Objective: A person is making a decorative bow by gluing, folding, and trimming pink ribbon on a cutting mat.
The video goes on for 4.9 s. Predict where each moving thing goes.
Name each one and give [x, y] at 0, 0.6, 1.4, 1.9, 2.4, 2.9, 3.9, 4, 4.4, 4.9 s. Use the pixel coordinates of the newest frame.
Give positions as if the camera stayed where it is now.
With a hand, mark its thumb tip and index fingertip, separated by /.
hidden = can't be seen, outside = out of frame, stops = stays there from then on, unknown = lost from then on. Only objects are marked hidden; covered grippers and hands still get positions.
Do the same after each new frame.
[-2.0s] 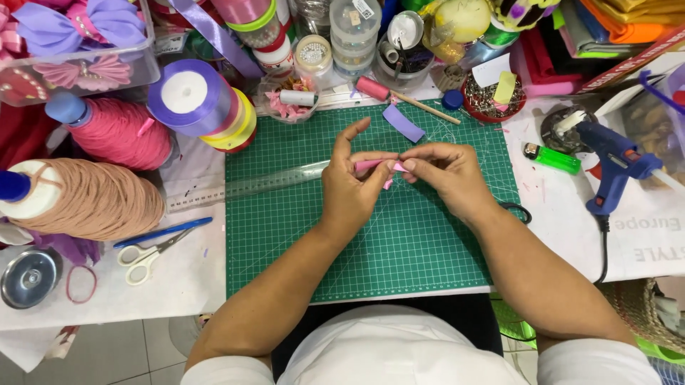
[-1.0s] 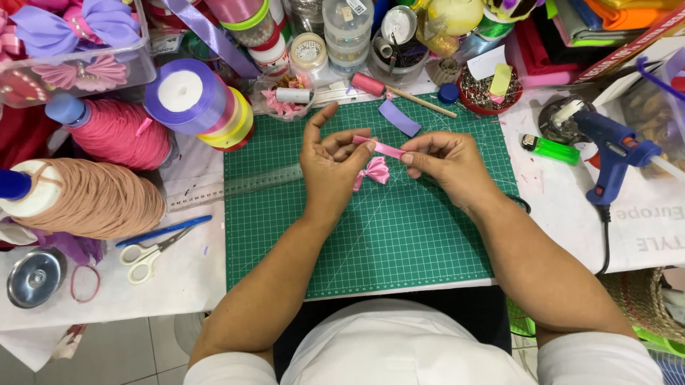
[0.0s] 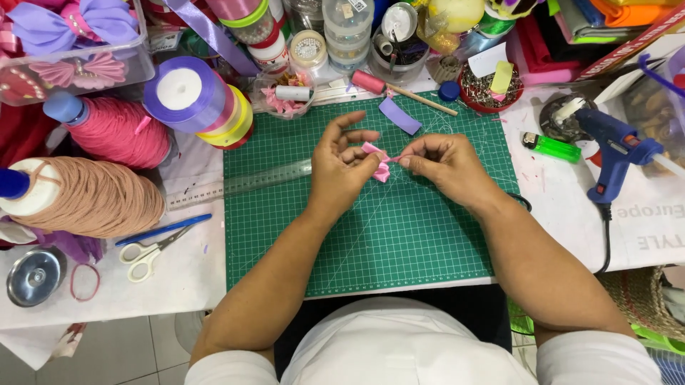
narrow pink ribbon strip: [385, 157] [382, 164] [391, 170] [395, 170] [399, 151] [397, 171] [407, 164] [407, 164] [410, 164] [418, 173]
black-handled scissors: [516, 201] [516, 201] [516, 201] [516, 201] [516, 201] [506, 204] [488, 208] [488, 212] [481, 237] [446, 243]
left hand: [379, 158]/[360, 114] [394, 163]/[398, 160] [384, 172]/[390, 164] [385, 173]/[388, 173] [373, 152]/[378, 152] [398, 174]/[396, 163] [399, 168]/[400, 173] [398, 168]/[400, 174] [401, 169]/[402, 174] [408, 177]/[412, 179]
right hand: [400, 167]/[398, 162] [400, 172]/[398, 168] [405, 169]/[402, 169] [408, 173]/[405, 172] [420, 158]/[419, 156] [406, 174]/[403, 173] [513, 232]/[516, 216] [513, 240]/[520, 223] [494, 266]/[496, 255] [443, 277]/[447, 269]

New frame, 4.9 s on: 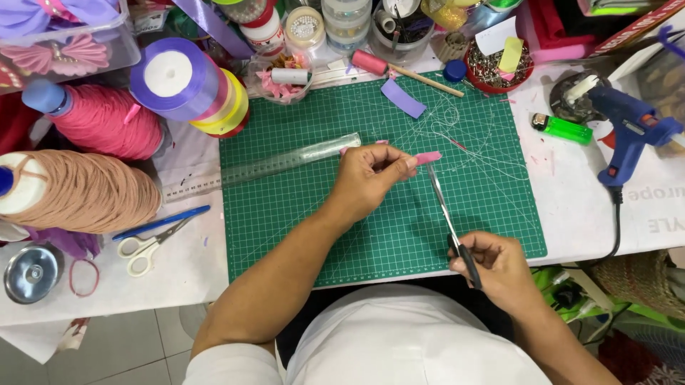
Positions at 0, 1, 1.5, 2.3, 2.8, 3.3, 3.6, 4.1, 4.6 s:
narrow pink ribbon strip: [423, 158] [426, 164] [425, 167] [415, 159] [419, 155] [417, 158] [412, 157] [409, 147] [371, 121]
black-handled scissors: [452, 230] [445, 232] [444, 233] [489, 183] [501, 183] stops
left hand: [413, 162]/[417, 165] [418, 168]/[424, 169] [420, 172]/[420, 174] [413, 159]/[418, 157] [420, 156]/[424, 152] [415, 156]/[421, 154] [410, 153]/[416, 151] [404, 146]/[409, 144] [370, 122]/[375, 120]
right hand: [448, 264]/[452, 256] [438, 258]/[447, 257] [440, 259]/[449, 264] [501, 213]/[514, 199] [423, 189]/[434, 168] [405, 173]/[410, 166] [404, 170]/[406, 167] [404, 160]/[408, 153] [374, 132]/[368, 131]

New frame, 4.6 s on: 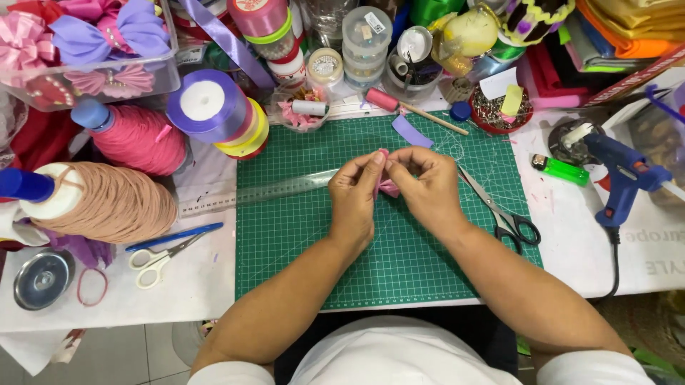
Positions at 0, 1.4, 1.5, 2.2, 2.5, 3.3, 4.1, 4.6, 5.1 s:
narrow pink ribbon strip: [383, 155] [411, 161] [411, 161] [403, 182] [405, 182] [415, 179] [432, 163] [416, 175] hidden
pink satin bow: [385, 187] [384, 190] [383, 189] [389, 162] [391, 159] [396, 161] [415, 151] [396, 162] [398, 163]
left hand: [381, 156]/[386, 154] [373, 186]/[376, 173] [374, 190]/[375, 177] [387, 157]/[383, 147] [387, 158]/[367, 132] [394, 163]/[370, 127] [358, 135]/[340, 109] [395, 167]/[383, 135] [393, 171]/[387, 139]
right hand: [386, 165]/[380, 164] [404, 149]/[404, 148] [402, 149]/[402, 150] [387, 168]/[391, 171] [389, 167]/[391, 168] [396, 160]/[401, 160] [420, 141]/[425, 143] [399, 156]/[404, 152] [398, 160]/[403, 152]

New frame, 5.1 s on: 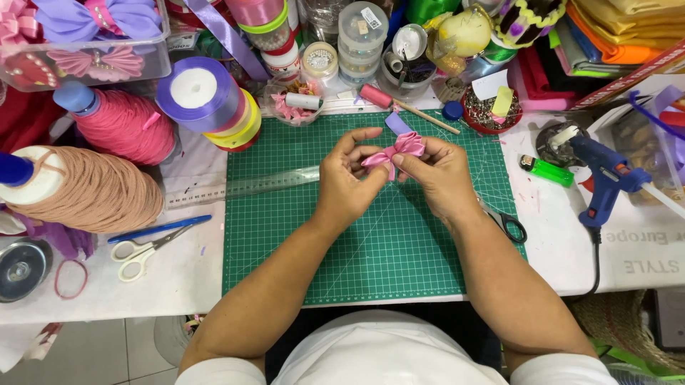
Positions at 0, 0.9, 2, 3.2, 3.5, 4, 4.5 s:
left hand: [386, 166]/[380, 133] [381, 149]/[381, 146] [385, 161]/[382, 158] [395, 162]/[393, 158] [392, 162]/[390, 159] [389, 166]/[385, 156] [405, 192]/[394, 151]
right hand: [391, 155]/[396, 148] [383, 159]/[388, 158] [379, 169]/[383, 165] [392, 158]/[394, 154] [389, 160]/[393, 163] [390, 161]/[392, 167] [397, 155]/[400, 160]

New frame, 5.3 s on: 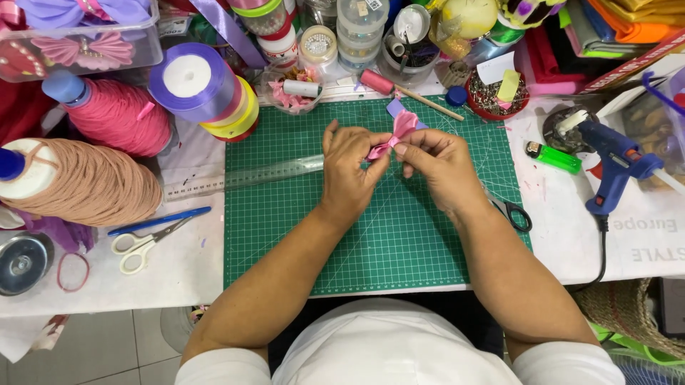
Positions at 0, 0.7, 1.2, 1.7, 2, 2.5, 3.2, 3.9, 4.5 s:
pink satin bow: [393, 139] [389, 138] [390, 138] [390, 139] [391, 140] [387, 143] [388, 143] [391, 148] [392, 154]
left hand: [389, 148]/[390, 135] [385, 146]/[388, 138] [385, 145]/[389, 141] [390, 145]/[392, 144] [391, 146]/[394, 144] [384, 152]/[389, 143] [383, 148]/[386, 150] [391, 151]/[388, 154] [391, 160]/[384, 149]

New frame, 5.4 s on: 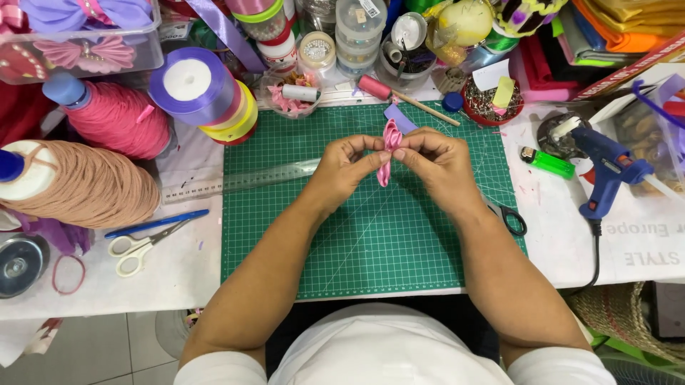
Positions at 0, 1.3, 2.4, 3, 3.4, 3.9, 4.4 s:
left hand: [392, 157]/[390, 151] [384, 151]/[382, 154] [395, 152]/[388, 141] [386, 156]/[368, 109] [382, 154]/[351, 110] [379, 157]/[362, 123] [383, 159]/[376, 122]

